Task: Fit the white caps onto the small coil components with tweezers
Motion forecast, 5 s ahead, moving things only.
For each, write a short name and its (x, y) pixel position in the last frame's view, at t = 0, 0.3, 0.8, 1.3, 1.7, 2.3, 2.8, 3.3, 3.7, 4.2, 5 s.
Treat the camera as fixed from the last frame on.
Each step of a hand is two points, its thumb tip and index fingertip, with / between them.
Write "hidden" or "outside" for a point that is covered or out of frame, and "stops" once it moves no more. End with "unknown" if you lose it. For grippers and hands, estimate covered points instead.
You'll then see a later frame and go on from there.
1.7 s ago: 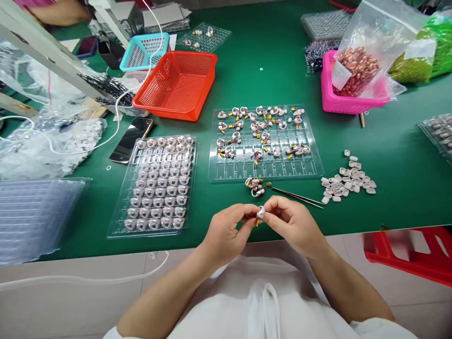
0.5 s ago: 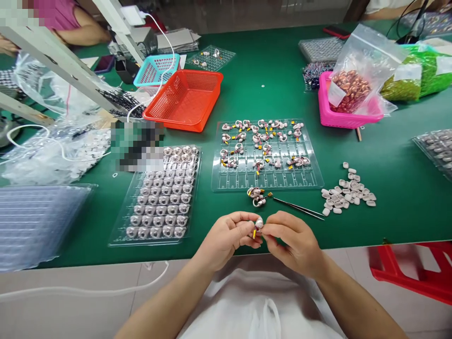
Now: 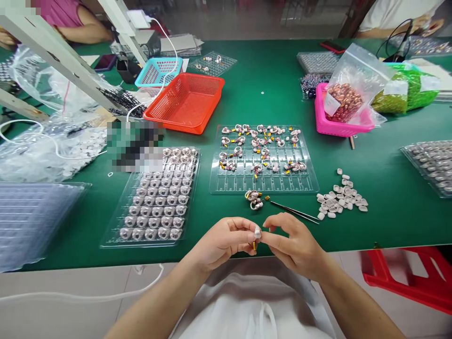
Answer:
white curved earbud component with coil: (256, 236) (252, 234) (251, 229) (252, 229) (253, 230) (254, 232) (259, 233) (264, 229) (266, 234) (266, 238) (261, 234)
metal tweezers: (295, 212) (294, 212) (303, 215) (305, 240) (304, 240) (294, 227) (288, 232) (285, 227) (285, 226) (285, 230) (278, 226)
left hand: (262, 236)/(260, 235) (260, 231)/(258, 231) (256, 228)/(254, 225) (254, 227)/(255, 224) (254, 228)/(255, 226) (257, 231)/(258, 232) (261, 229)/(263, 230) (265, 230)/(272, 221) (267, 232)/(274, 224) (266, 236)/(276, 231) (262, 234)/(267, 223)
right hand: (273, 238)/(256, 240) (295, 218)/(291, 205) (304, 222)/(297, 215) (293, 243)/(295, 234) (289, 241)/(291, 234) (285, 228)/(288, 227) (278, 232)/(269, 229) (267, 229)/(268, 229) (267, 231)/(272, 233) (267, 236)/(275, 235) (262, 233)/(272, 234)

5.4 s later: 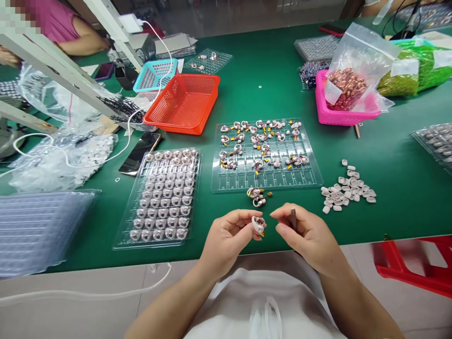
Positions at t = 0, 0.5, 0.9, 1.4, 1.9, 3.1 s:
metal tweezers: (293, 221) (309, 214) (341, 237) (314, 243) (310, 243) (303, 226)
left hand: (260, 222)/(263, 218) (255, 218)/(258, 215) (258, 226)/(259, 220) (259, 228)/(261, 221) (258, 228)/(259, 220) (257, 231)/(265, 232)
right hand: (277, 225)/(272, 221) (305, 214)/(290, 208) (304, 231)/(298, 222) (282, 240)/(285, 232) (280, 239)/(282, 232) (280, 231)/(281, 228)

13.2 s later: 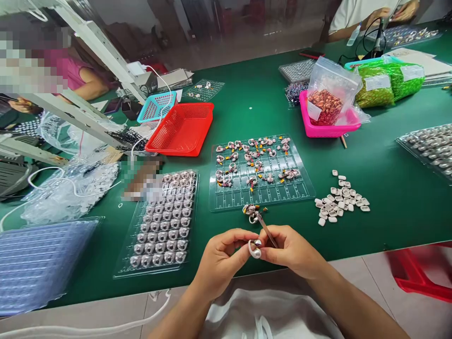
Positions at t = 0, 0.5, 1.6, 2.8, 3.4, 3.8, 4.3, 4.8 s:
white curved earbud component with coil: (255, 249) (256, 245) (262, 253) (267, 251) (263, 249) (270, 245) (283, 243) (282, 236)
metal tweezers: (268, 234) (280, 241) (279, 244) (284, 234) (295, 261) (284, 277) (362, 233) (323, 209)
left hand: (255, 244)/(259, 240) (258, 242)/(257, 235) (257, 253)/(263, 247) (268, 255)/(267, 245) (265, 244)/(265, 248) (271, 242)/(270, 243) (285, 239)/(286, 245) (285, 235)/(285, 240)
right hand: (255, 259)/(262, 254) (262, 248)/(265, 252) (263, 255)/(265, 259) (266, 246)/(269, 246) (278, 258)/(270, 241) (284, 259)/(273, 246) (349, 227)/(341, 221) (325, 210)/(321, 209)

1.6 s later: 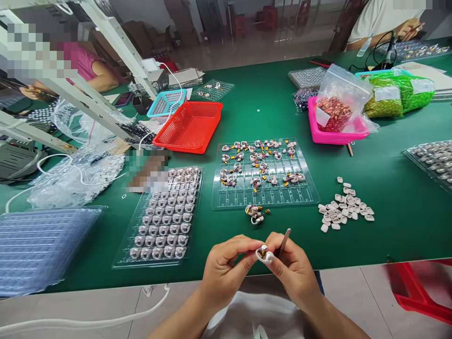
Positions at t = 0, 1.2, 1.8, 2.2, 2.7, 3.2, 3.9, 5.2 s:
white curved earbud component with coil: (264, 254) (270, 252) (266, 250) (273, 247) (285, 245) (285, 239) (256, 245) (259, 253)
metal tweezers: (282, 246) (288, 237) (298, 265) (286, 280) (367, 242) (327, 215) (288, 241) (288, 245)
small white cap: hidden hidden hidden hidden hidden (327, 218) (268, 244) (263, 249)
left hand: (260, 254)/(266, 247) (271, 256)/(270, 246) (268, 245)/(268, 249) (274, 244)/(273, 245) (288, 242)/(288, 248) (289, 237)/(288, 243) (259, 240)/(259, 240) (260, 248)/(262, 243)
right hand: (266, 256)/(267, 261) (268, 248)/(272, 247) (280, 260)/(273, 242) (287, 262)/(276, 247) (353, 235)/(345, 229) (329, 216)/(325, 215) (266, 248)/(268, 242) (265, 252)/(263, 244)

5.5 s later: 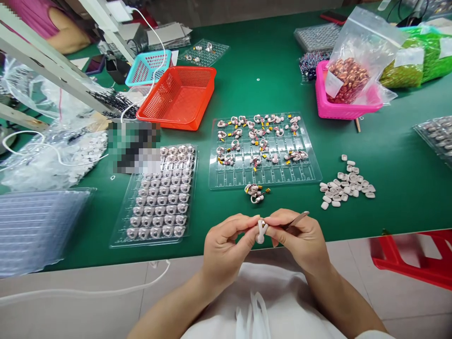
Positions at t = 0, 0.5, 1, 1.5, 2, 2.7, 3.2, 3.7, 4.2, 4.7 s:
white curved earbud component with coil: (261, 232) (262, 232) (267, 233) (271, 237) (264, 243) (280, 250) (283, 254) (274, 253) (268, 234) (252, 244)
metal tweezers: (293, 222) (294, 222) (287, 219) (288, 223) (283, 235) (288, 236) (311, 255) (302, 258) (272, 243) (259, 264)
small white cap: (266, 228) (266, 228) (266, 226) (268, 230) (263, 236) (272, 243) (274, 246) (264, 247) (267, 229) (254, 238)
left hand: (259, 228)/(265, 221) (260, 230)/(268, 221) (259, 233)/(274, 225) (265, 237)/(272, 229) (262, 240)/(266, 237) (283, 281)/(271, 219) (285, 268)/(281, 228) (276, 266)/(273, 230) (260, 237)/(263, 235) (255, 236)/(254, 239)
right hand: (266, 231)/(266, 224) (267, 231)/(267, 224) (268, 231)/(262, 221) (271, 232)/(262, 225) (266, 241)/(261, 236) (269, 249)/(263, 240) (271, 250)/(264, 251) (267, 254)/(258, 252) (271, 232)/(261, 218) (258, 243)/(248, 231)

